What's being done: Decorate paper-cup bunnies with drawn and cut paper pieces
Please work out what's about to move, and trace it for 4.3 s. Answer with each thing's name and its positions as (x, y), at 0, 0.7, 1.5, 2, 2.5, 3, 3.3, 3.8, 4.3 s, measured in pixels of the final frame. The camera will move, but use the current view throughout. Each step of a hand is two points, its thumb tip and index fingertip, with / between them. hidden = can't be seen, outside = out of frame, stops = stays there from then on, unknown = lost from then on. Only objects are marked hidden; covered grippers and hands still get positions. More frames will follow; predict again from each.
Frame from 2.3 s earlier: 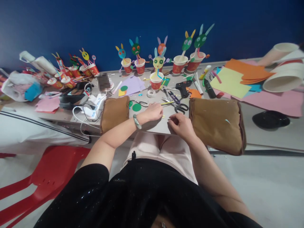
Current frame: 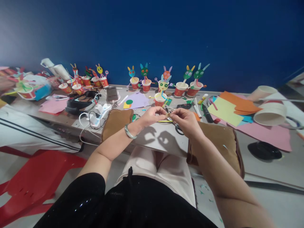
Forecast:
left hand: (168, 117)/(165, 115) (165, 115)/(163, 114) (163, 95)/(154, 82) (160, 104)/(147, 87) (159, 105)/(145, 90) (162, 106)/(151, 87) (162, 105)/(154, 87) stops
right hand: (165, 113)/(171, 117) (164, 115)/(169, 115) (174, 93)/(180, 96) (170, 100)/(174, 102) (169, 100)/(174, 102) (169, 100)/(173, 102) (168, 100)/(174, 103) (169, 100)/(174, 103) (169, 99)/(177, 99)

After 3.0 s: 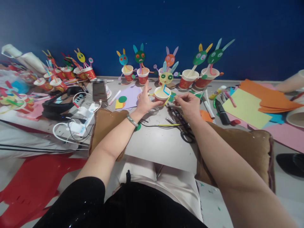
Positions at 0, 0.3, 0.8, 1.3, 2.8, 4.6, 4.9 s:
left hand: (163, 103)/(148, 78) (163, 102)/(152, 79) (163, 100)/(153, 81) stops
right hand: (171, 95)/(177, 98) (171, 96)/(178, 99) (172, 96)/(178, 99) (172, 95)/(182, 94) stops

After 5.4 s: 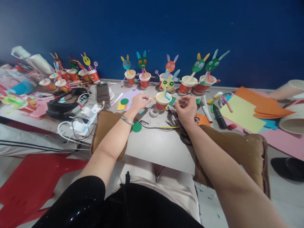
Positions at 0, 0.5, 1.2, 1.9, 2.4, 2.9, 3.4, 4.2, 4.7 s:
left hand: (152, 100)/(149, 101) (156, 102)/(149, 90) (162, 104)/(161, 104) (161, 104)/(161, 105) (160, 104)/(160, 105) (161, 104)/(159, 106) (160, 104)/(160, 105) stops

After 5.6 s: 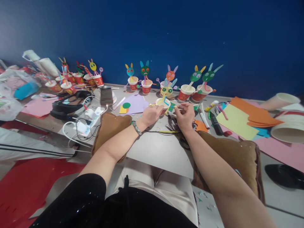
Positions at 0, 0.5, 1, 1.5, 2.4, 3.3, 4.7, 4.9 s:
left hand: (161, 110)/(161, 110) (162, 110)/(162, 105) (169, 116)/(164, 115) (166, 117)/(165, 117) (165, 119)/(165, 118) stops
right hand: (173, 106)/(180, 104) (176, 106)/(183, 105) (169, 111)/(171, 108) (168, 115)/(166, 113) (166, 120)/(161, 115) (163, 121)/(159, 114) (163, 120)/(161, 111) (162, 120)/(161, 110)

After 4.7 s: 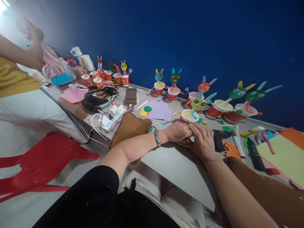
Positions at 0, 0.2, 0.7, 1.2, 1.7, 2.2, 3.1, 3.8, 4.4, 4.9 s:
red paper-cup bunny with pale yellow face and blue ears: (191, 115) (191, 115) (191, 115) (191, 115) (191, 115) (191, 115) (191, 115) (190, 113) (186, 100) (183, 97)
left hand: (188, 132)/(187, 133) (189, 134)/(188, 134) (191, 132)/(188, 132) (189, 132)/(189, 133) (189, 133)/(187, 133) (187, 132)/(188, 133) (187, 135)/(182, 136) (187, 139)/(181, 136) (188, 140)/(184, 138) (188, 140)/(184, 138)
right hand: (186, 133)/(187, 123) (185, 133)/(188, 123) (185, 133)/(189, 124) (185, 132)/(189, 123) (184, 134)/(186, 123) (184, 133)/(187, 124) (191, 131)/(189, 130) (189, 123)/(190, 119) (186, 107)/(187, 108) (183, 102)/(185, 103)

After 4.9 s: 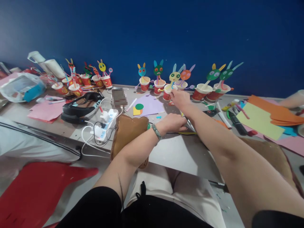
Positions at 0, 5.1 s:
red paper-cup bunny with pale yellow face and blue ears: (171, 88) (187, 95)
right hand: (170, 93)/(172, 93) (298, 160)/(253, 133)

